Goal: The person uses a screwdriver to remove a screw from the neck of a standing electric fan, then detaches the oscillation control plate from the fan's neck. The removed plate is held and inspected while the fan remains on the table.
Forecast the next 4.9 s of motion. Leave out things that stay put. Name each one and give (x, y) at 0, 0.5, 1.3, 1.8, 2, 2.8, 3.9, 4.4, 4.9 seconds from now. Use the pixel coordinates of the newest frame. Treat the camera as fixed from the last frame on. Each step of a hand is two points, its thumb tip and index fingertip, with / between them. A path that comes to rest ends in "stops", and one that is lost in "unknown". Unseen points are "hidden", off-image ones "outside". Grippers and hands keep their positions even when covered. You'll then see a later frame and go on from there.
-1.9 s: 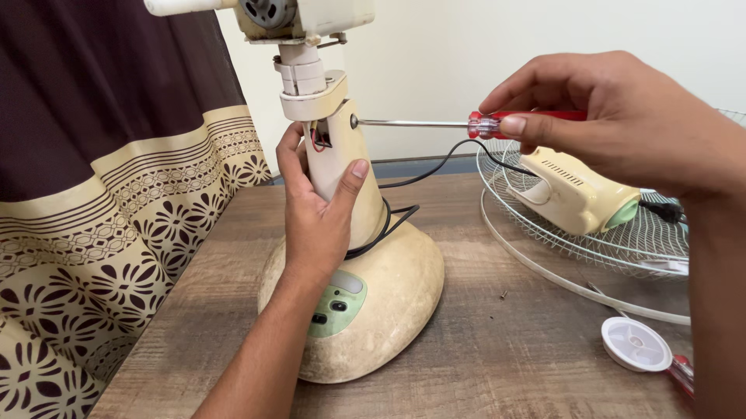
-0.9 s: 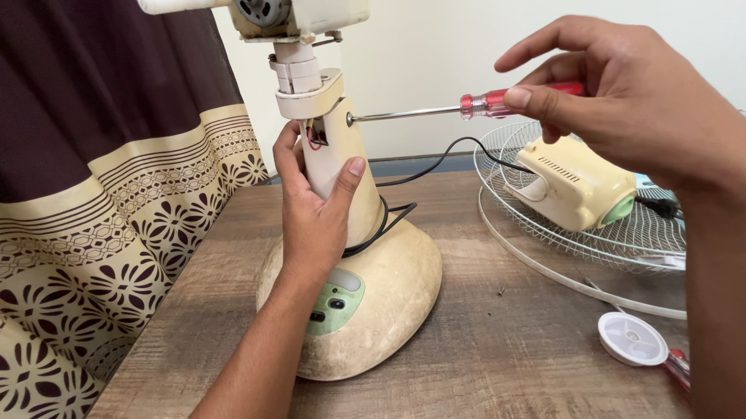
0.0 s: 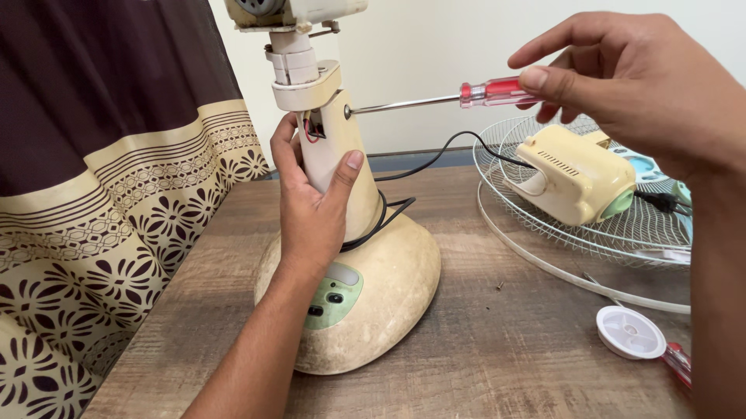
right hand: (525, 81)/(522, 64) (531, 107)/(520, 74) (559, 80)/(545, 54) (574, 35)/(548, 73) (580, 24)/(545, 68) (560, 49)/(558, 103) (548, 80)/(544, 98) (544, 80)/(547, 73) (577, 59)/(567, 107)

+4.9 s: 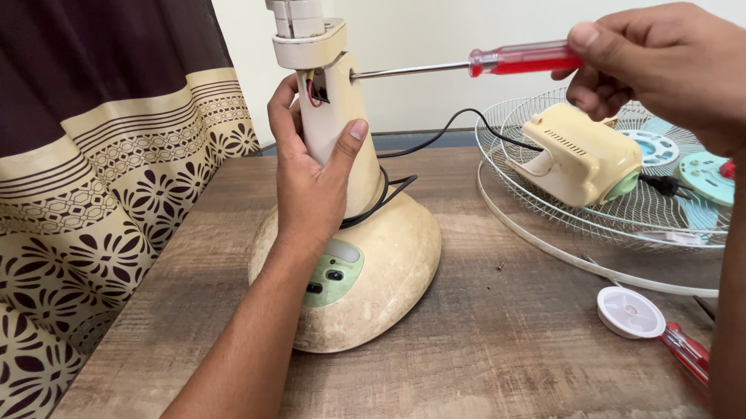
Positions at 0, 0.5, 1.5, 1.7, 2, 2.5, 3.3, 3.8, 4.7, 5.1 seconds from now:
right hand: (585, 34)/(571, 86) (576, 41)/(566, 35) (579, 21)/(564, 75) (568, 38)/(553, 49) (571, 62)/(565, 60) (569, 59)/(565, 83) (567, 81)/(566, 60) (587, 49)/(566, 86) (586, 42)/(567, 75) (576, 37)/(555, 47)

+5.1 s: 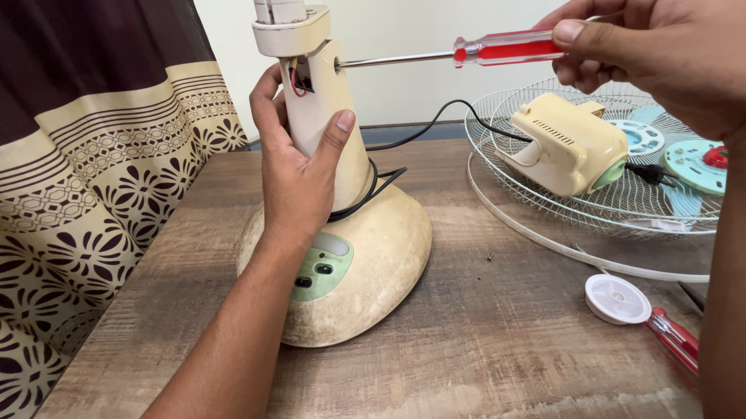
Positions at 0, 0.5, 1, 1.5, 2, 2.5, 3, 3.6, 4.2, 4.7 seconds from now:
red-handled screwdriver: (464, 52) (465, 55) (463, 61) (457, 71) (456, 64) (454, 69) (453, 69) (454, 61) stops
right hand: (563, 27)/(542, 37) (564, 48)/(552, 47) (554, 39)/(544, 79) (537, 70)/(537, 67) (531, 61)/(531, 86) (518, 91)/(524, 70) (533, 42)/(525, 86) (534, 64)/(539, 49) (552, 28)/(538, 79) (514, 50)/(511, 60)

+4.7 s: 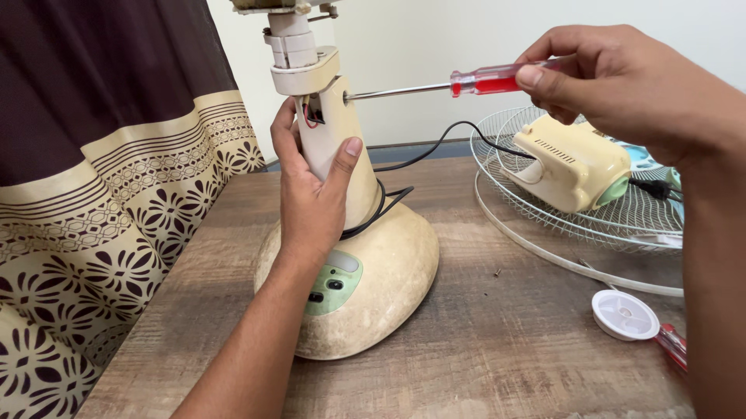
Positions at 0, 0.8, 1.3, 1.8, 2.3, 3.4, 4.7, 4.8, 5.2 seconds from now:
red-handled screwdriver: (459, 84) (461, 83) (461, 85) (460, 85) (460, 85) (460, 92) (421, 129) (427, 125) (431, 118)
small metal screw: (346, 97) (346, 96) (346, 96) (346, 97) (347, 97) (347, 99) (331, 106) (339, 103) (338, 103)
left hand: (357, 138)/(292, 96) (354, 139)/(293, 100) (356, 137)/(292, 95) (356, 138)/(293, 96) (357, 137)/(293, 96) (354, 140)/(295, 99) (358, 108)/(299, 92) stops
right hand: (518, 77)/(515, 85) (504, 83)/(505, 81) (503, 64)/(504, 82) (507, 73)/(503, 86) (510, 51)/(511, 94) (471, 92)/(448, 82) (385, 151)/(346, 105) (423, 144)/(394, 112) (452, 94)/(405, 102)

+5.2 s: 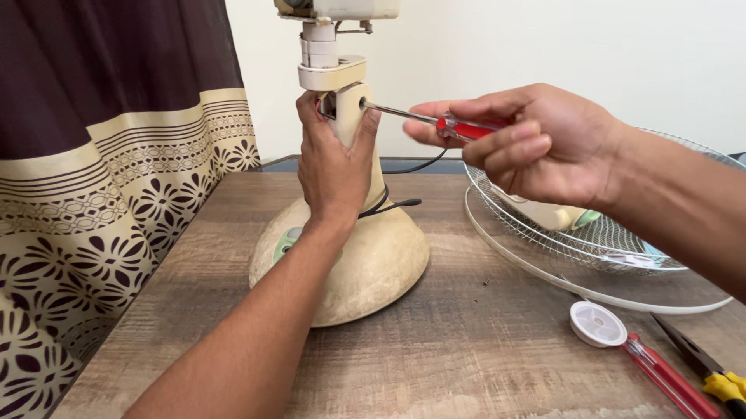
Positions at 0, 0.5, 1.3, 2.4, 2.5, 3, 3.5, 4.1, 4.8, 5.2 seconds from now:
red-handled screwdriver: (446, 127) (444, 128) (454, 121) (444, 121) (442, 119) (452, 123) (441, 114) (429, 114) (441, 120) (436, 118)
left hand: (376, 110)/(321, 89) (378, 111)/(326, 90) (376, 111)/(322, 89) (385, 118)/(328, 91) (384, 115)/(329, 91) (385, 119)/(329, 94) (382, 118)/(331, 95) (377, 102)/(352, 92) (373, 101)/(346, 89) (372, 100)/(344, 87)
right hand: (468, 107)/(424, 110) (456, 144)/(428, 119) (448, 121)/(415, 108) (430, 138)/(407, 117) (442, 130)/(417, 115) (445, 135)/(414, 108) (474, 119)/(413, 110) (458, 116)/(408, 94) (420, 130)/(409, 117) (434, 114)/(411, 113)

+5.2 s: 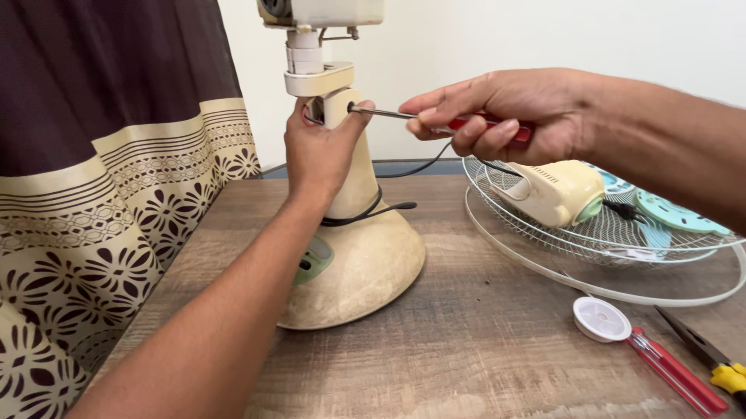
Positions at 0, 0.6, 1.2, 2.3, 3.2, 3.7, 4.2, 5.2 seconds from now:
red-handled screwdriver: (434, 120) (428, 142) (433, 146) (435, 157) (438, 119) (432, 114) (437, 115) (434, 121)
right hand: (431, 116)/(409, 116) (422, 139)/(400, 129) (429, 132)/(400, 126) (443, 151)/(420, 149) (454, 135)/(424, 123) (429, 130)/(417, 106) (441, 118)/(414, 111) (422, 103)/(410, 148)

